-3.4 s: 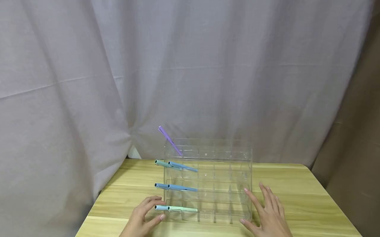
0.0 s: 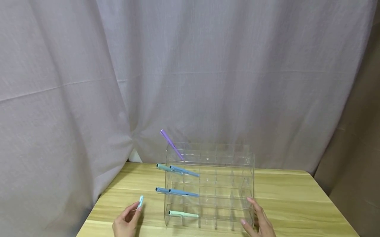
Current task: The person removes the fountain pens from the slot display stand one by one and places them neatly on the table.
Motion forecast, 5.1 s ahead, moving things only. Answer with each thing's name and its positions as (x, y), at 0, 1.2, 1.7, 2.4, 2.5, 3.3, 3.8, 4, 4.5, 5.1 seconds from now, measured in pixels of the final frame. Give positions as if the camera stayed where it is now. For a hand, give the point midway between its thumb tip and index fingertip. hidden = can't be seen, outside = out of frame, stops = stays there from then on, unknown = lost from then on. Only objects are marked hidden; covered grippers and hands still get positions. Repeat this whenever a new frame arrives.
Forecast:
light blue fountain pen: (140, 204) (144, 216) stops
blue fountain pen: (166, 191) (166, 191) (166, 191) (166, 189) (165, 189) (146, 185) (142, 191) (138, 193) (137, 198) (140, 203)
left hand: (147, 204) (154, 200) (165, 190) (168, 187) (167, 187) (154, 185) (149, 189) (144, 190) (142, 197) (145, 203)

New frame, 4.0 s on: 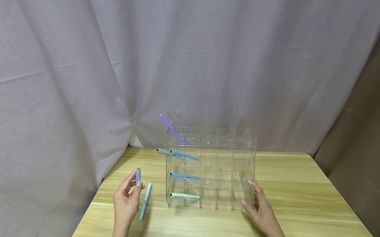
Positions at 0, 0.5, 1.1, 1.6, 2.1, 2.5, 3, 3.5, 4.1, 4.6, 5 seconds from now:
blue fountain pen: (138, 180) (138, 184) (141, 189) (143, 189) (143, 194) stops
pale green fountain pen: (185, 196) (185, 196) (185, 196) (185, 196) (185, 196) (185, 196) (185, 196) (185, 196) (155, 199) (148, 192) (137, 188)
left hand: (146, 176) (145, 182) (148, 187) (149, 188) (151, 186) (162, 189) (176, 190) (185, 193) (160, 187) (155, 186) (144, 184)

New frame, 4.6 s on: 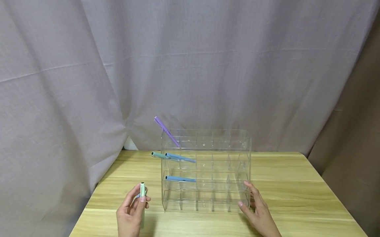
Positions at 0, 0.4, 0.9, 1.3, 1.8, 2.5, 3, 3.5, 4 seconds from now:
pale green fountain pen: (142, 196) (132, 192) (127, 190) (126, 193) (132, 191) (133, 191) (131, 203) stops
left hand: (150, 190) (139, 187) (135, 187) (134, 188) (140, 188) (141, 189) (145, 184) (167, 178) (177, 175)

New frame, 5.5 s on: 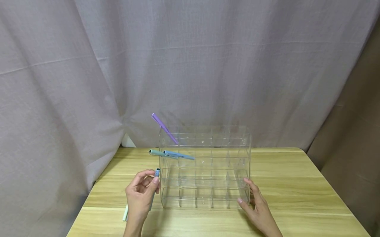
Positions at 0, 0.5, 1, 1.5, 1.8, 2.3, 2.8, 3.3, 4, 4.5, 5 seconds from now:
blue fountain pen: (157, 176) (146, 176) (129, 179) (120, 186) (122, 187) (125, 191) (127, 190) (124, 197) stops
sage green fountain pen: (161, 153) (161, 153) (161, 153) (161, 153) (161, 153) (161, 153) (161, 153) (161, 153) (160, 153) (154, 155) (139, 158)
left hand: (163, 175) (153, 176) (136, 180) (127, 186) (129, 187) (133, 189) (133, 188) (147, 166) (168, 153) (163, 153) (147, 154)

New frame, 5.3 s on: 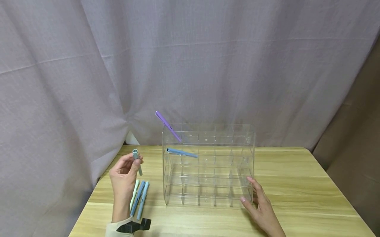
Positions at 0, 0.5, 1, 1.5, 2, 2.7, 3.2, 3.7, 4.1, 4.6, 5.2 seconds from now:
sage green fountain pen: (138, 161) (125, 172) (113, 181) (118, 185) (123, 187) (125, 187) (124, 191) (122, 199) stops
blue fountain pen: (182, 153) (182, 153) (182, 153) (182, 153) (182, 153) (182, 153) (182, 153) (182, 153) (182, 153) (183, 153) (164, 153)
left hand: (147, 156) (133, 172) (120, 181) (125, 184) (131, 185) (131, 186) (143, 175) (170, 159) (179, 149) (188, 150) (169, 148)

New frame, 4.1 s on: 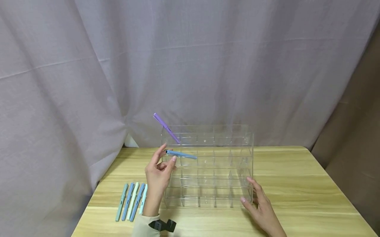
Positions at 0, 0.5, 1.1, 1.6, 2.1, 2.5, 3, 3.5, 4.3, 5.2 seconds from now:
blue fountain pen: (181, 155) (182, 154) (164, 155) (157, 161) (143, 166) (132, 166) (118, 177) (116, 184) (118, 191) (121, 187)
left hand: (178, 150) (187, 151) (167, 150) (164, 154) (150, 156) (139, 164) (125, 177) (123, 184) (124, 191) (128, 183)

